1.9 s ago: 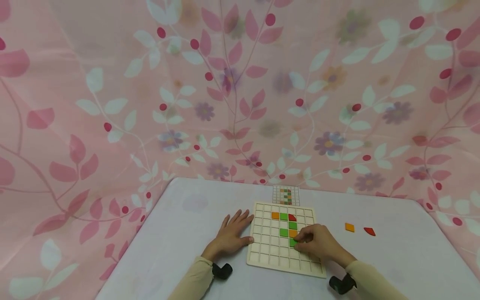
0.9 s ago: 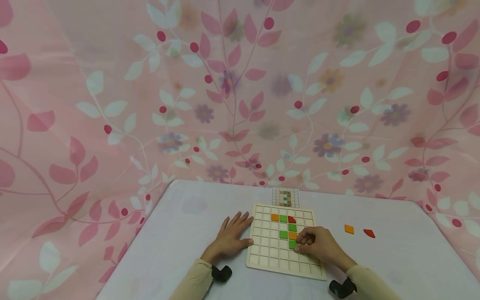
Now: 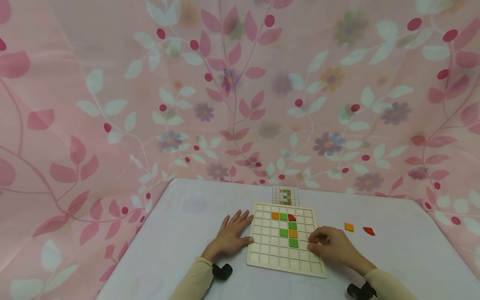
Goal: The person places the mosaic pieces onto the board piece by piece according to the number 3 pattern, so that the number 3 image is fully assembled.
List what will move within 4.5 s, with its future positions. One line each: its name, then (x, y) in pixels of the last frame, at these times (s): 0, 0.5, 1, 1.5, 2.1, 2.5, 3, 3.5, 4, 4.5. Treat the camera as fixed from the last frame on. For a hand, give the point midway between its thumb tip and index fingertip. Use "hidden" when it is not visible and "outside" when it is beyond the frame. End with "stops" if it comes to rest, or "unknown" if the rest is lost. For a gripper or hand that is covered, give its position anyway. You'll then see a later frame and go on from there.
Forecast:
green square mosaic tile: hidden hidden (364, 269) (369, 273) (369, 272) (362, 265) (349, 250) stops
right hand: (307, 246) (332, 255) (354, 268) (365, 276) (371, 278) (365, 270) (352, 254) (373, 234) (363, 232) (365, 236)

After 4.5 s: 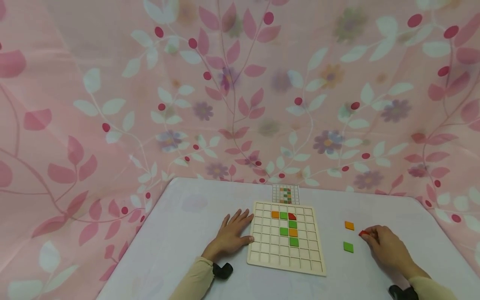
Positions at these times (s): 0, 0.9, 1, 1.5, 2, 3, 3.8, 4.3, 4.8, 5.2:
red quarter-circle mosaic tile: (362, 233) (330, 226) (326, 226) (311, 229) (299, 241) (294, 249) stops
right hand: (365, 235) (330, 229) (326, 229) (311, 231) (299, 243) (291, 251) (292, 255) stops

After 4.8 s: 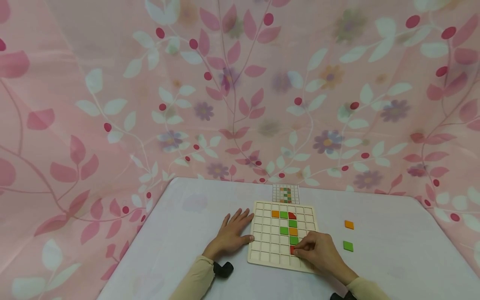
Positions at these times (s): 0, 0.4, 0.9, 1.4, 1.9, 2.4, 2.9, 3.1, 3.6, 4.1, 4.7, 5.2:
green square mosaic tile: (348, 246) (348, 246) (348, 246) (348, 246) (350, 246) (350, 246) (349, 246) (345, 245) (331, 244) (320, 243) (302, 241) (289, 242)
right hand: (294, 253) (294, 253) (314, 248) (339, 252) (347, 249) (352, 249) (351, 248) (348, 248) (334, 247) (321, 245) (304, 242) (290, 244)

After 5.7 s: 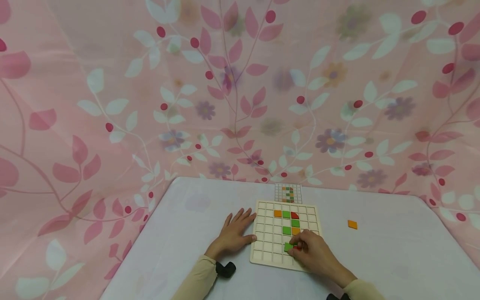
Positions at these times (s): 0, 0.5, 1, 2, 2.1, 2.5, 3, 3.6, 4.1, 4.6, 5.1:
orange square mosaic tile: (353, 224) (353, 224) (353, 224) (353, 224) (353, 224) (353, 224) (352, 224) (352, 225) (350, 227) (349, 228) (344, 230)
right hand: (288, 250) (286, 252) (286, 251) (287, 252) (287, 252) (292, 245) (329, 228) (348, 229) (350, 229) (351, 231) (347, 232)

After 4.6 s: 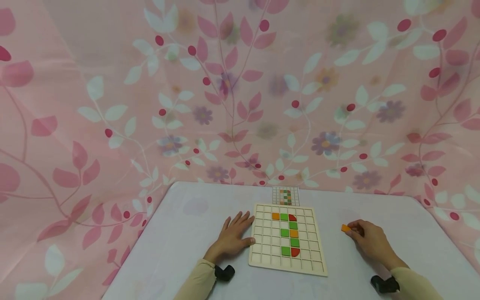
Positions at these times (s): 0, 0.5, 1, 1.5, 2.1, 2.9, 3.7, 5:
orange square mosaic tile: (346, 228) (340, 230) (323, 237) (308, 242) (296, 245) (277, 251) stops
right hand: (348, 231) (344, 233) (325, 239) (309, 244) (297, 246) (276, 253) stops

